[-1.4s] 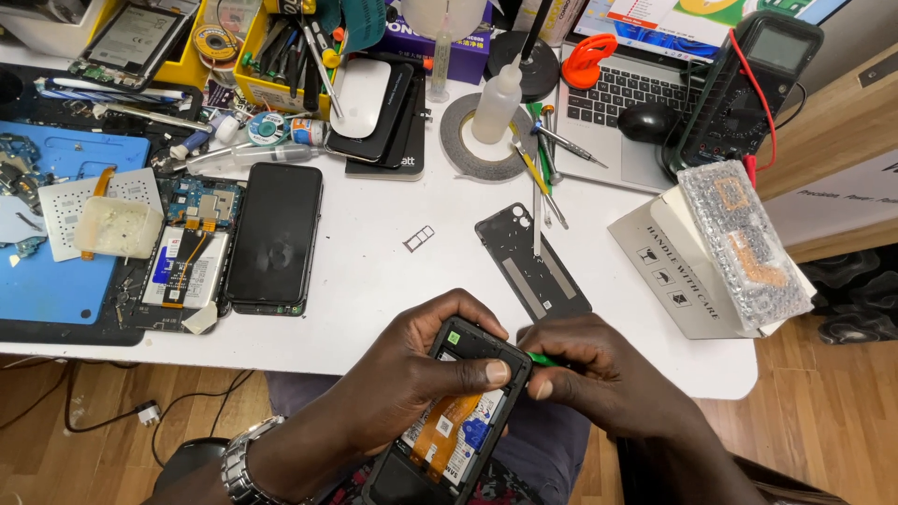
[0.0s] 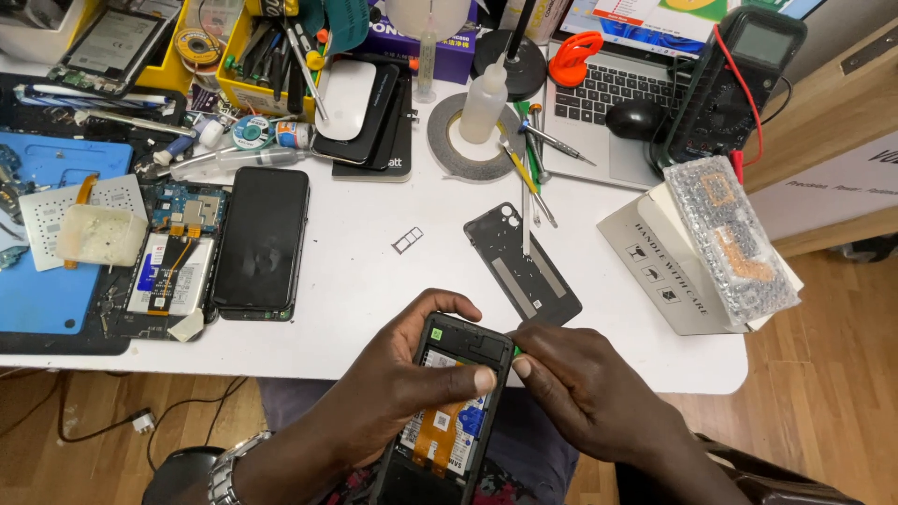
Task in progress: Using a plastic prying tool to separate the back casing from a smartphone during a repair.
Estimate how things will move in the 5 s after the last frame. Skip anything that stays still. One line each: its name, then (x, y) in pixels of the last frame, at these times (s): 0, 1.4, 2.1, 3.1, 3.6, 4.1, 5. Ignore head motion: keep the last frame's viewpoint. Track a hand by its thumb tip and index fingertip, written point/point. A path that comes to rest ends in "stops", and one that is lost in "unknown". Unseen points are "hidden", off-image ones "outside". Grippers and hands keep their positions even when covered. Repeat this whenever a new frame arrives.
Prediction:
smartphone body with exposed battery: (442, 418) (424, 412) (470, 217) (433, 186) (438, 191) (391, 174) (492, 300)
black phone midframe casing: (442, 417) (424, 412) (470, 220) (432, 189) (438, 194) (392, 177) (492, 297)
green plastic pry tool: (519, 351) (475, 424) (528, 283) (502, 266) (507, 271) (508, 261) (581, 235)
left hand: (486, 368)/(476, 323) (444, 354)/(418, 307) (497, 220)/(495, 176) (460, 185)/(465, 149) (460, 192)/(472, 144) (411, 173)/(436, 137) (517, 279)/(522, 234)
right hand: (518, 361)/(523, 374) (474, 430)/(473, 430) (482, 326)/(508, 286) (464, 293)/(490, 282) (467, 302)/(491, 287) (486, 266)/(481, 269) (539, 219)/(529, 205)

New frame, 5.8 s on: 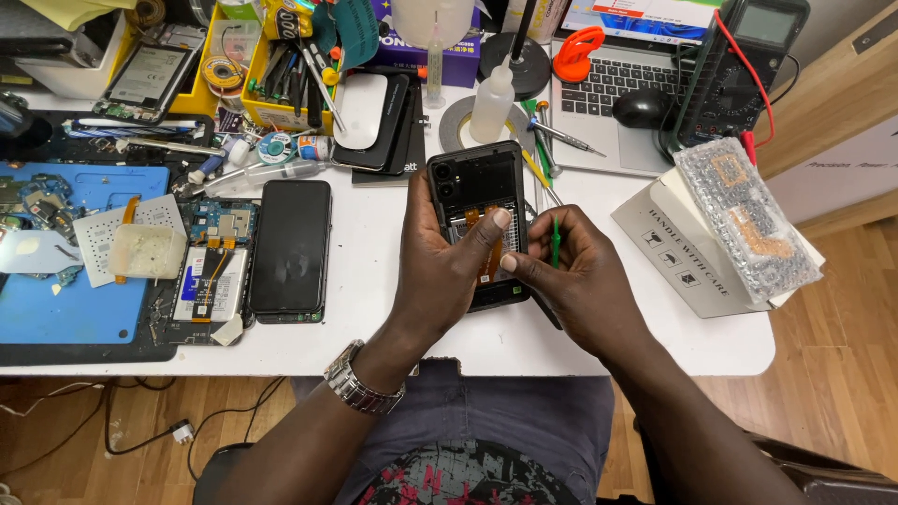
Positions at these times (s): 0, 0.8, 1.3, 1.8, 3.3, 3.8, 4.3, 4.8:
smartphone body with exposed battery: (480, 227) (477, 230) (477, 237) (496, 261) (483, 270) (489, 260) (477, 246) (488, 249)
black phone midframe casing: (480, 223) (477, 226) (477, 233) (499, 256) (480, 263) (452, 265) (407, 254) (380, 231)
green plastic pry tool: (556, 244) (556, 242) (550, 246) (564, 241) (562, 264) (567, 257) (536, 247) (547, 241)
left hand: (508, 210)/(472, 163) (500, 220)/(463, 174) (500, 233)/(463, 189) (512, 238)/(494, 195) (472, 236)/(476, 181) (460, 234)/(474, 186) (452, 222)/(474, 185) (441, 200)/(470, 163)
right hand: (508, 261)/(530, 240) (505, 264)/(536, 233) (504, 269)/(534, 238) (515, 259)/(543, 217) (513, 271)/(526, 237) (522, 254)/(532, 243) (502, 239)/(501, 219) (519, 238)/(515, 213)

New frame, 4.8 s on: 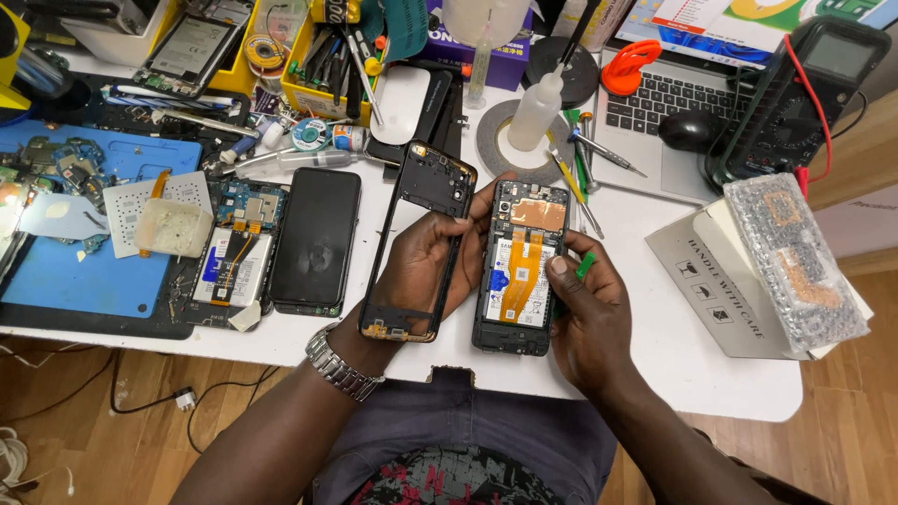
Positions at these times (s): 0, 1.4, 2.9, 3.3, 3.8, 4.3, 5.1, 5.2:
black phone midframe casing: (418, 243) (404, 255) stops
green plastic pry tool: (584, 267) (563, 265) (548, 303) (585, 305) (668, 231) (666, 245) (659, 250) (652, 249)
left hand: (482, 214)/(516, 179) (465, 247)/(468, 218) (520, 257)/(515, 218) (528, 258)/(516, 220) (513, 258)/(495, 216) (499, 270)/(482, 229) (512, 274)/(494, 230) (512, 274)/(493, 230)
right hand: (554, 260)/(552, 232) (554, 268)/(549, 240) (552, 263)/(538, 237) (597, 251)/(578, 231) (659, 233)/(646, 214) (675, 267)/(665, 236) (656, 270)/(651, 238) (653, 267)/(647, 239)

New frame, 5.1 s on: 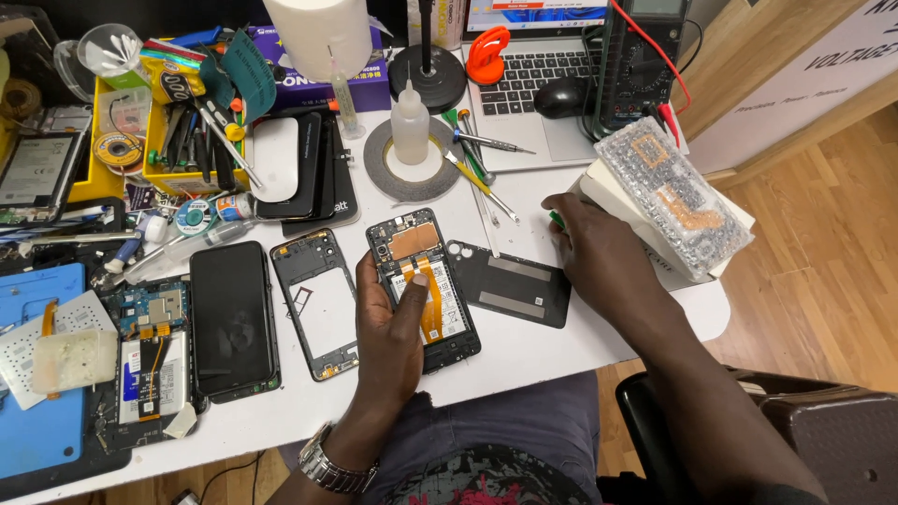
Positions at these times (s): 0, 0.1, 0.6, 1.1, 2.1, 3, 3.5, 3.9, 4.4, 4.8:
green plastic pry tool: (557, 219) (552, 220) (522, 251) (548, 221) (534, 245) (539, 229) (519, 249) (509, 229) (518, 247) (528, 215)
right hand: (560, 238)/(547, 210) (557, 236)/(544, 212) (530, 268)/(510, 235) (550, 239)/(534, 205) (540, 258)/(517, 214) (543, 248)/(524, 206) (521, 263)/(500, 223) (516, 244)/(496, 210) (516, 256)/(498, 212) (526, 227)/(517, 182)

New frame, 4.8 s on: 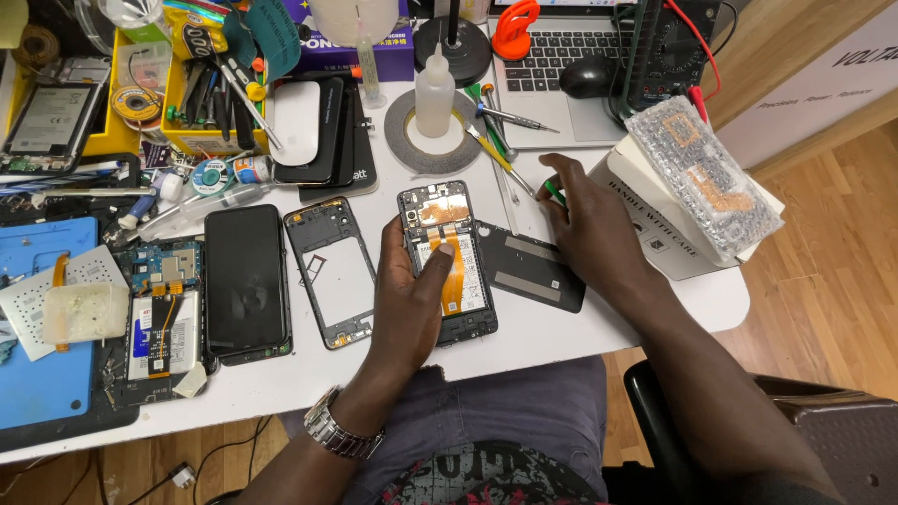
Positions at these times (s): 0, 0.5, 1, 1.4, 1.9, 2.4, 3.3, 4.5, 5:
green plastic pry tool: (554, 191) (537, 195) (535, 212) (533, 226) (526, 212) (528, 190) (521, 201) (543, 220) (563, 243)
black phone back cover: (529, 268) (529, 268) (529, 268) (529, 268) (529, 268) (529, 268) (529, 268) (522, 235) (517, 216)
left hand: (452, 251)/(424, 208) (452, 255)/(424, 211) (453, 255)/(422, 211) (450, 255)/(425, 211) (450, 253)/(428, 210) (451, 250)/(427, 209) (443, 248)/(420, 209) (457, 251)/(436, 201) (450, 242)/(446, 210)
right hand: (551, 204)/(546, 156) (553, 206)/(530, 173) (539, 204)/(520, 184) (535, 235)/(516, 194) (536, 222)/(514, 189) (520, 210)/(518, 179) (526, 215)/(513, 187) (532, 250)/(536, 196) (542, 240)/(516, 186)

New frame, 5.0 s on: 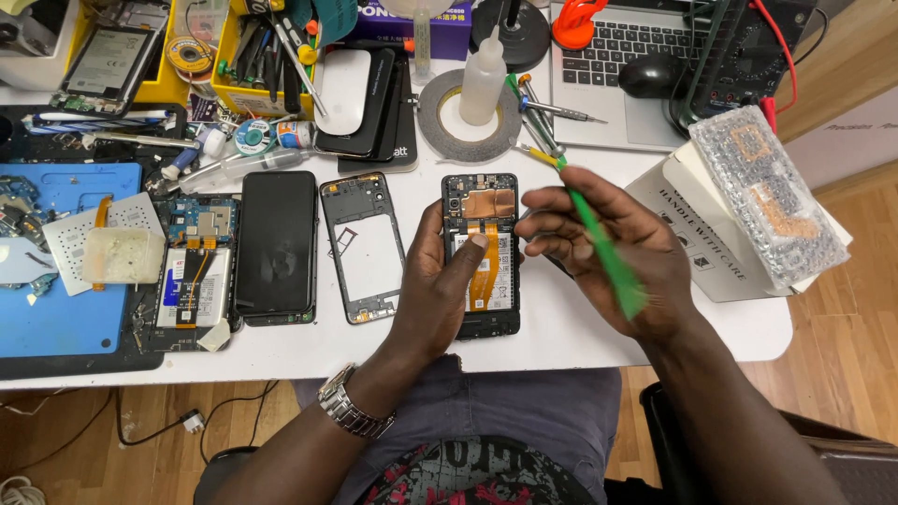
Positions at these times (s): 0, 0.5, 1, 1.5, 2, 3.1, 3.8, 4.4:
smartphone body with exposed battery: (481, 255) (493, 259) (493, 259) (501, 263) (503, 265) (518, 305) (516, 299) (519, 296)
green plastic pry tool: (603, 250) (600, 208) (595, 203) (596, 205) (602, 212) (584, 219) (591, 223) (584, 218)
left hand: (484, 234)/(483, 200) (493, 239)/(495, 204) (492, 239)/(495, 204) (509, 246)/(507, 207) (499, 243)/(510, 205) (516, 275)/(544, 217) (509, 271)/(535, 216) (516, 266)/(542, 213)
right hand: (581, 244)/(561, 184) (583, 205)/(556, 214) (581, 200)/(556, 210) (585, 197)/(565, 219) (572, 208)/(558, 216) (566, 219)/(565, 210) (564, 220)/(568, 214) (569, 213)/(570, 211)

